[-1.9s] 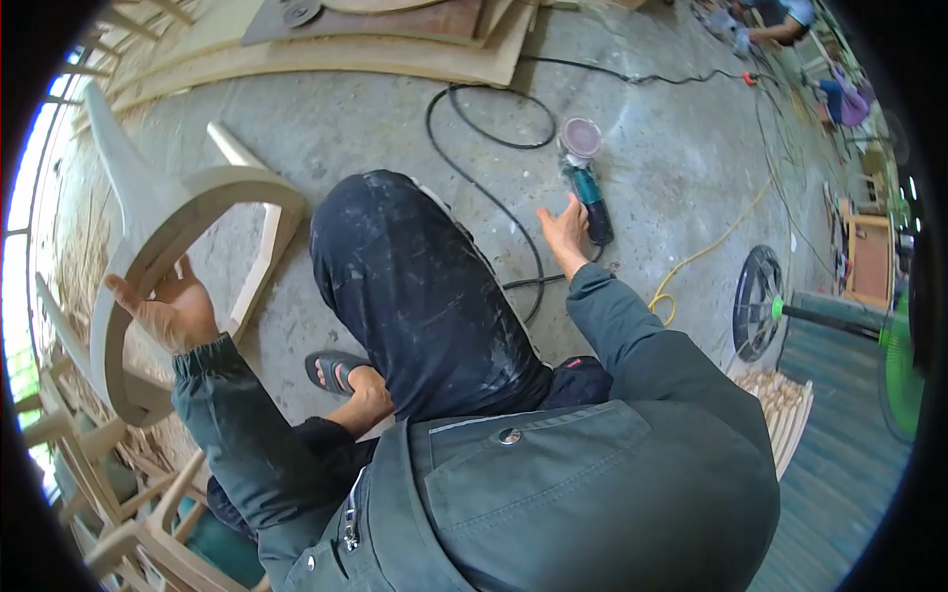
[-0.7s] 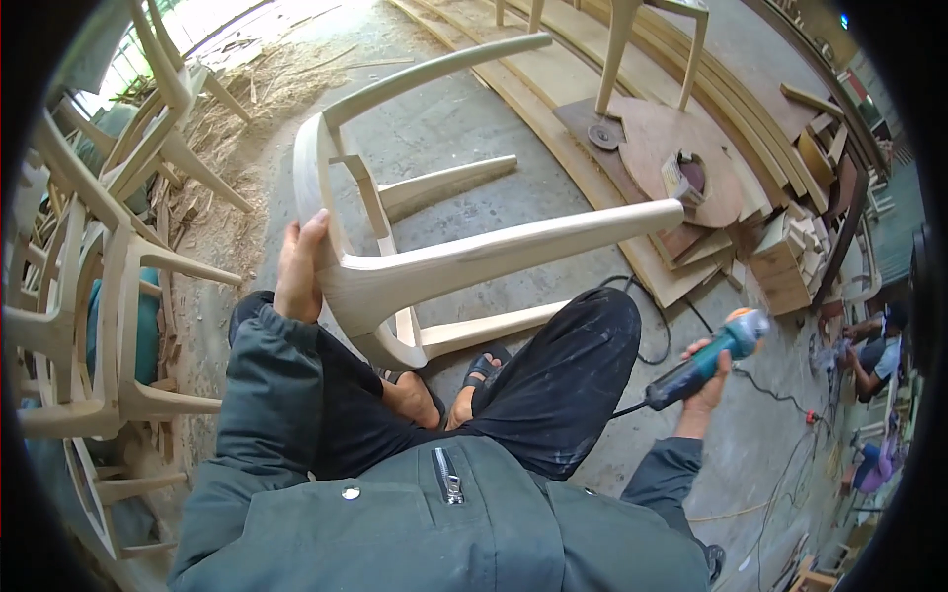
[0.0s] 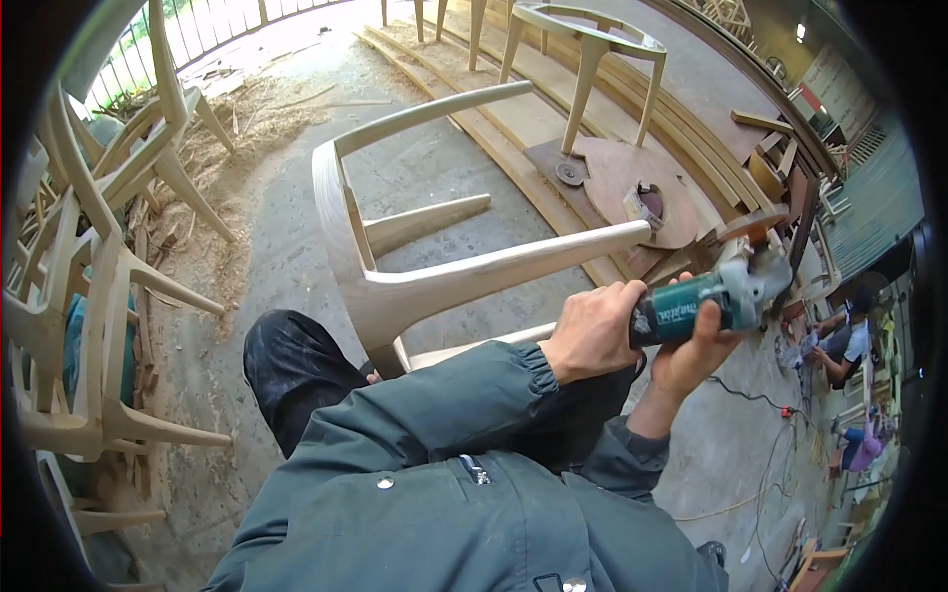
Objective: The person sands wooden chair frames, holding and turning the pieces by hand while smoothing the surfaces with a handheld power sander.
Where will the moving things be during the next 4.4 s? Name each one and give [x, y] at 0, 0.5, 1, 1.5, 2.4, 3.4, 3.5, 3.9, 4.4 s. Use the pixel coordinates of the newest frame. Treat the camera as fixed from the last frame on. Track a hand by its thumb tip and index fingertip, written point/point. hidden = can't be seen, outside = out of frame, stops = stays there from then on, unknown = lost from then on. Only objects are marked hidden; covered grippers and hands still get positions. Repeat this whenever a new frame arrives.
pale wooden chair frame: [407, 281] [407, 281] [407, 281] [404, 290] [370, 297] stops
teal power sander with orange disc: [704, 303] [702, 343] [752, 290] [673, 232] [628, 84] [413, 171] [413, 172] [407, 172] [417, 166]
left hand: [640, 342]/[644, 290] [652, 364]/[662, 336] [665, 280]/[671, 221] [336, 163]/[284, 169] [330, 186]/[334, 189] [343, 223]/[324, 207] [342, 221]/[329, 205] [338, 219]/[331, 205] [345, 226]/[325, 207]
right hand: [705, 295]/[715, 271] [738, 345]/[703, 325] [788, 277]/[762, 266] [672, 204]/[694, 203] [607, 101]/[635, 49] [384, 204]/[416, 122] [385, 205]/[414, 124] [378, 205]/[408, 123] [391, 195]/[423, 114]

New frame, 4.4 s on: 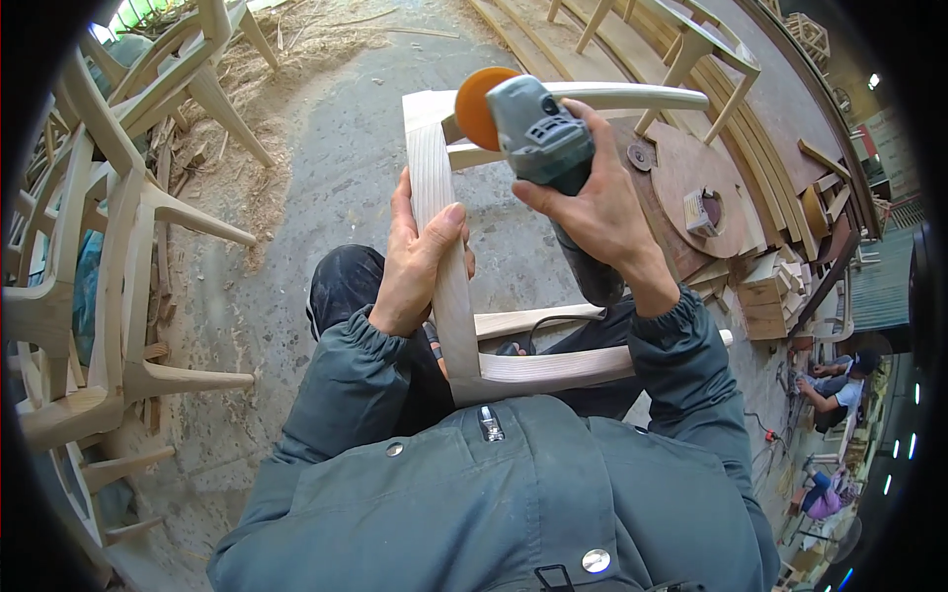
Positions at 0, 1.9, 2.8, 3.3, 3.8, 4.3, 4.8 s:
pale wooden chair frame: [450, 266] [453, 280] [458, 270] [455, 260] [474, 271] [485, 266] [465, 259]
teal power sander with orange disc: [551, 160] [721, 179] [623, 157] [751, 224] [794, 377] [704, 447] [712, 438]
left hand: [461, 211]/[419, 169] [444, 207]/[437, 195] [436, 204]/[432, 193] [421, 155]/[438, 170] [425, 123]/[441, 142] [443, 245]/[443, 237] [447, 285]/[432, 247]
right hand: [521, 190]/[572, 105] [710, 143]/[734, 140] [608, 175]/[655, 125] [771, 198]/[770, 210] [815, 372]/[809, 367] [727, 453]/[723, 427] [725, 443]/[720, 416]

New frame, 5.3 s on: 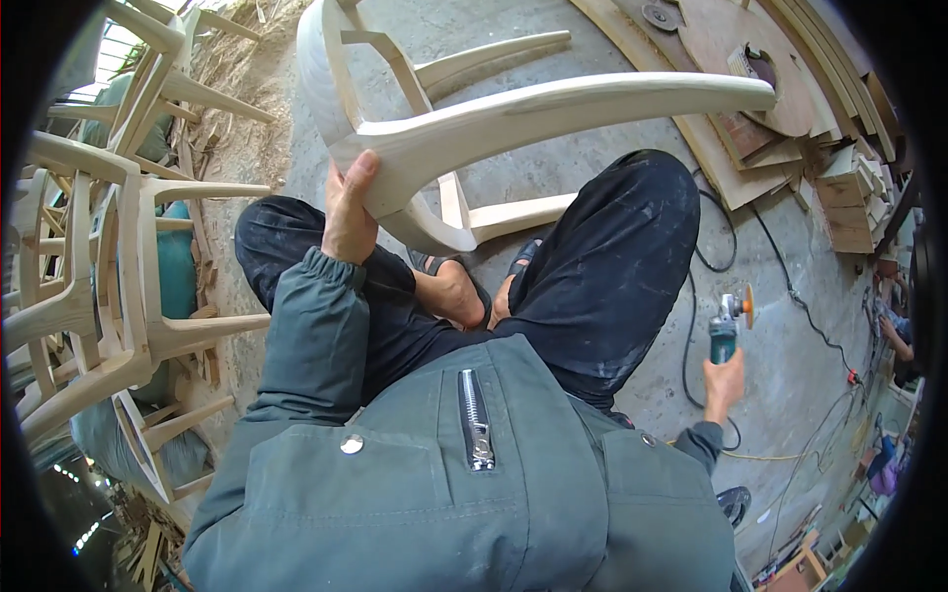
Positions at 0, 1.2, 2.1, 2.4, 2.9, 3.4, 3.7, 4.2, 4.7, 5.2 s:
pale wooden chair frame: [437, 133] [438, 147] [417, 97] [425, 100] [423, 54] outside outside outside outside [458, 12]
left hand: [367, 157]/[371, 131] [306, 69]/[350, 75] [296, 24]/[334, 33] [298, 39]/[336, 47] outside outside outside outside outside outside
right hand: [713, 362]/[736, 348] [656, 364]/[677, 354] [669, 348]/[673, 346] [643, 345]/[676, 340] [700, 312]/[712, 302] [394, 45]/outside [415, 46]/[421, 4] [532, 34]/[534, 2] [581, 52]/[584, 23] [628, 17]/outside

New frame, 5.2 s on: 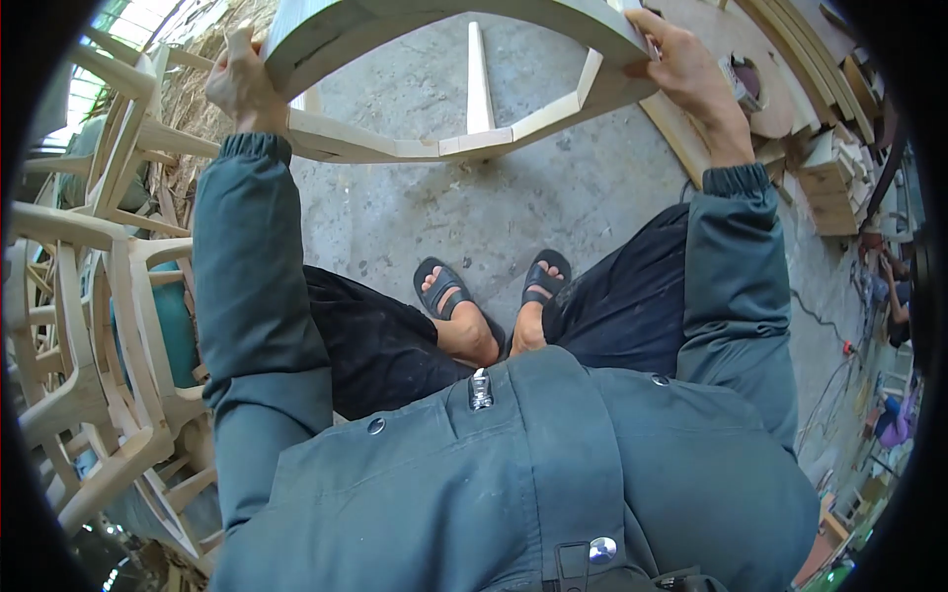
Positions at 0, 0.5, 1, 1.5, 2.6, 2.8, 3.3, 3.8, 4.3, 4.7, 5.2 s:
pale wooden chair frame: [467, 59] [490, 113] [570, 101] [544, 84] [508, 23] [509, 19] [499, 20] [513, 77] [576, 111] [556, 97] [573, 112]
teal power sander with orange disc: hidden [671, 353] [672, 332] [694, 339] [743, 299] [745, 303] [774, 298] [776, 298] [734, 261] [701, 210] [718, 256]
left hand: [238, 31]/[256, 44] [427, 30]/outside [543, 41]/outside [464, 20]/outside [433, 62]/[395, 28] [428, 64]/[391, 33] [438, 63]/[390, 39] [485, 99]/[445, 55] [529, 118]/[491, 72] [526, 118]/[489, 72] [525, 122]/[488, 79]
right hand: [632, 55]/[621, 13] [737, 268]/[756, 264] [648, 350]/[685, 342] [700, 338]/[696, 321] [781, 283]/[745, 259] [788, 283]/[747, 264] [818, 273]/[781, 231] [796, 257]/[780, 229] [727, 225]/[729, 186] [681, 211]/[710, 143] [709, 228]/[715, 193]

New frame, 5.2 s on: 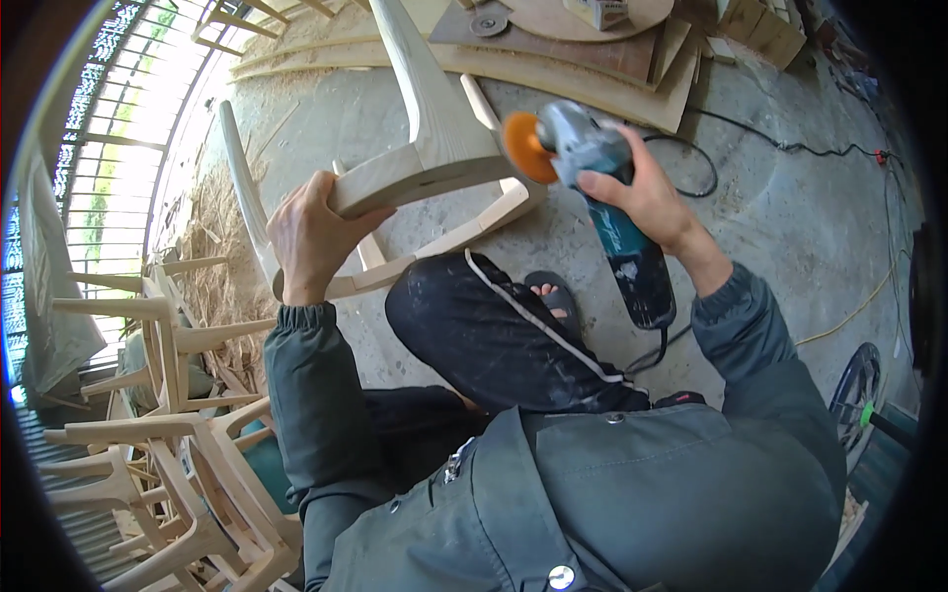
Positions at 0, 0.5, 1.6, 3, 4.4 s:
pale wooden chair frame: [415, 175] [412, 176] [411, 182] [386, 189] [432, 161]
teal power sander with orange disc: [607, 200] [611, 203] [590, 210] [621, 219] [619, 216]
left hand: [386, 211]/[335, 207] [383, 207]/[334, 205] [370, 217]/[321, 207] [318, 260]/[284, 232] [430, 79]/[407, 103]
right hand: [579, 181]/[594, 131] [583, 173]/[597, 136] [576, 191]/[575, 160] [621, 213]/[621, 175] [619, 197]/[622, 170]

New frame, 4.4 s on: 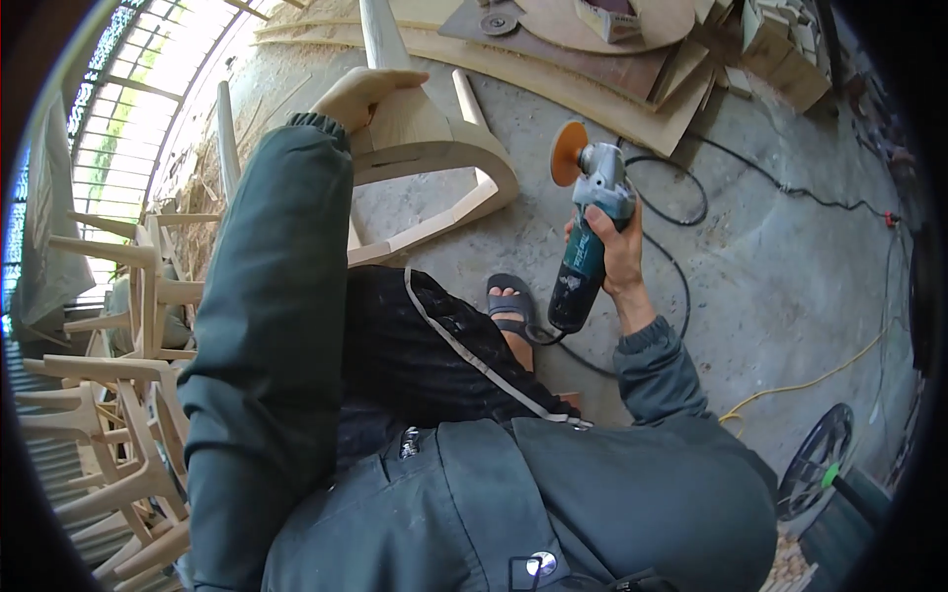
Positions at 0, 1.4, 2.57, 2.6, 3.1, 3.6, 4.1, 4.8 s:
pale wooden chair frame: [415, 151] [276, 251] [287, 256] [291, 239] [281, 211] [271, 200] [274, 189] [284, 182]
teal power sander with orange disc: [591, 229] [219, 251] [270, 212] [282, 194] [366, 112] [271, 302] [263, 253] [267, 250]
left hand: [422, 71]/[401, 91] [209, 252]/[241, 239] [219, 266]/[247, 260] [219, 266]/[248, 261] [213, 247]/[238, 240] [206, 232]/[236, 224] [209, 241]/[237, 232] [212, 243]/[234, 237]
right hand: [591, 210]/[603, 184] [243, 291]/[189, 203] [270, 259]/[261, 156] [273, 242]/[270, 137] [334, 148]/[353, 43] [325, 318]/[239, 278] [303, 293]/[242, 212] [304, 290]/[253, 208]

